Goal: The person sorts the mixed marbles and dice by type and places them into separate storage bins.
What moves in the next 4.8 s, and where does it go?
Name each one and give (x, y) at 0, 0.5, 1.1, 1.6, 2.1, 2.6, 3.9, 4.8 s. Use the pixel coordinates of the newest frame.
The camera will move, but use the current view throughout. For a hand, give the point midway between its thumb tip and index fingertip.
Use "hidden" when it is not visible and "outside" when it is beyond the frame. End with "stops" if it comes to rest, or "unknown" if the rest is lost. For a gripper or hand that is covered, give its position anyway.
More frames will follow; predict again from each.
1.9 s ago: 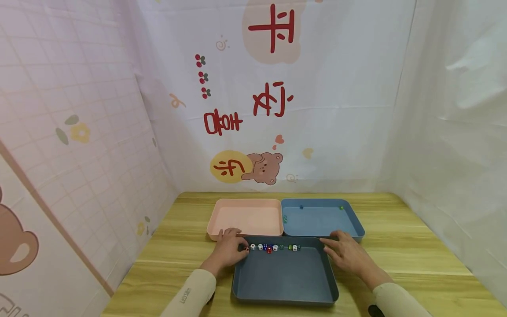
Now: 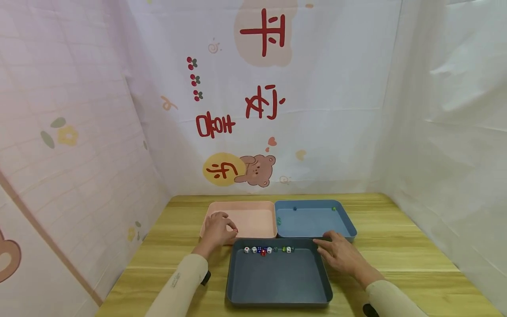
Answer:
red die: (236, 231) (238, 219) (235, 218) (238, 216) (237, 223) stops
left hand: (236, 234) (236, 222) (234, 220) (238, 220) (234, 217) (236, 215) (245, 250) (245, 255)

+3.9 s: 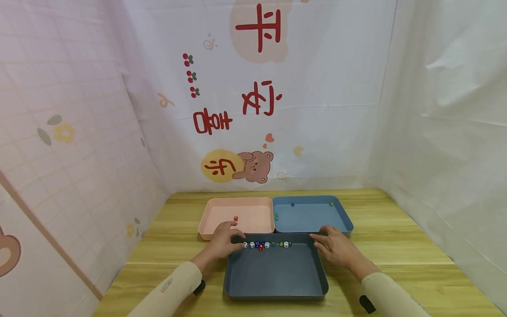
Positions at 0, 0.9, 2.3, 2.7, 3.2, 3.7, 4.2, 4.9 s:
white die: (245, 245) (244, 246) (242, 228) (237, 218) (230, 210) (228, 215) (227, 223) (227, 223)
left hand: (244, 244) (244, 250) (242, 232) (236, 222) (230, 214) (227, 219) (227, 213) (232, 211)

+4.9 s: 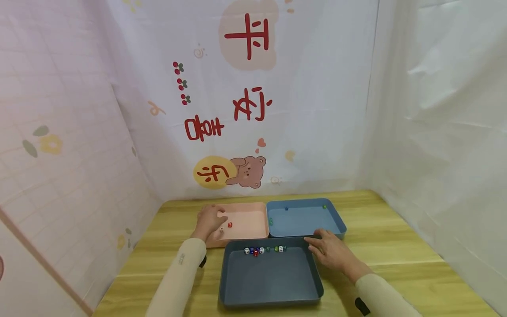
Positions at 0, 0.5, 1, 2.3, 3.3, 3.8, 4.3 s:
left hand: (226, 217) (234, 223) (241, 231) (246, 252) (248, 255) (246, 252) (245, 245)

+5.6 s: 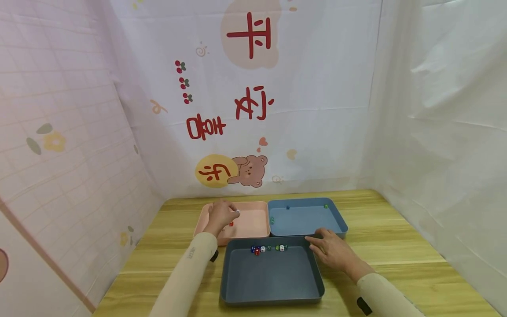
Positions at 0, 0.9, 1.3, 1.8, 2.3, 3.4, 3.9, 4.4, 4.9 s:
white die: (238, 212) (237, 214) (238, 229) (238, 229) (238, 229) (238, 229) hidden hidden hidden
left hand: (238, 215) (238, 217) (236, 214) (233, 214) (238, 218) (243, 233) (244, 237) (246, 241) (249, 248)

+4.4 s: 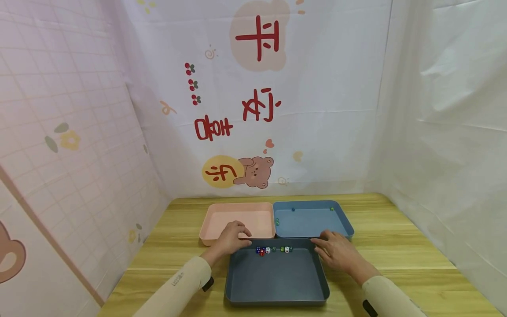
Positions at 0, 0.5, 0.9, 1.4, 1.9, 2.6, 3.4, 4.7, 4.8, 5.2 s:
blue die: (257, 250) (257, 250) (257, 250) (258, 251) (259, 251) (256, 248) (250, 236) (227, 212) stops
left hand: (251, 242) (254, 249) (256, 251) (258, 254) (258, 256) (256, 252) (251, 240) (227, 215) stops

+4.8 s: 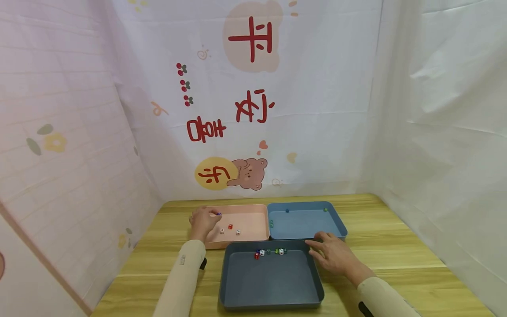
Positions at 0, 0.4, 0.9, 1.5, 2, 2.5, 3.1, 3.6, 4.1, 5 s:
blue die: (219, 214) (219, 214) (218, 230) stops
left hand: (219, 217) (219, 217) (218, 215) (227, 215) (238, 219) (247, 226) (256, 243) (257, 255) (256, 259) (258, 261)

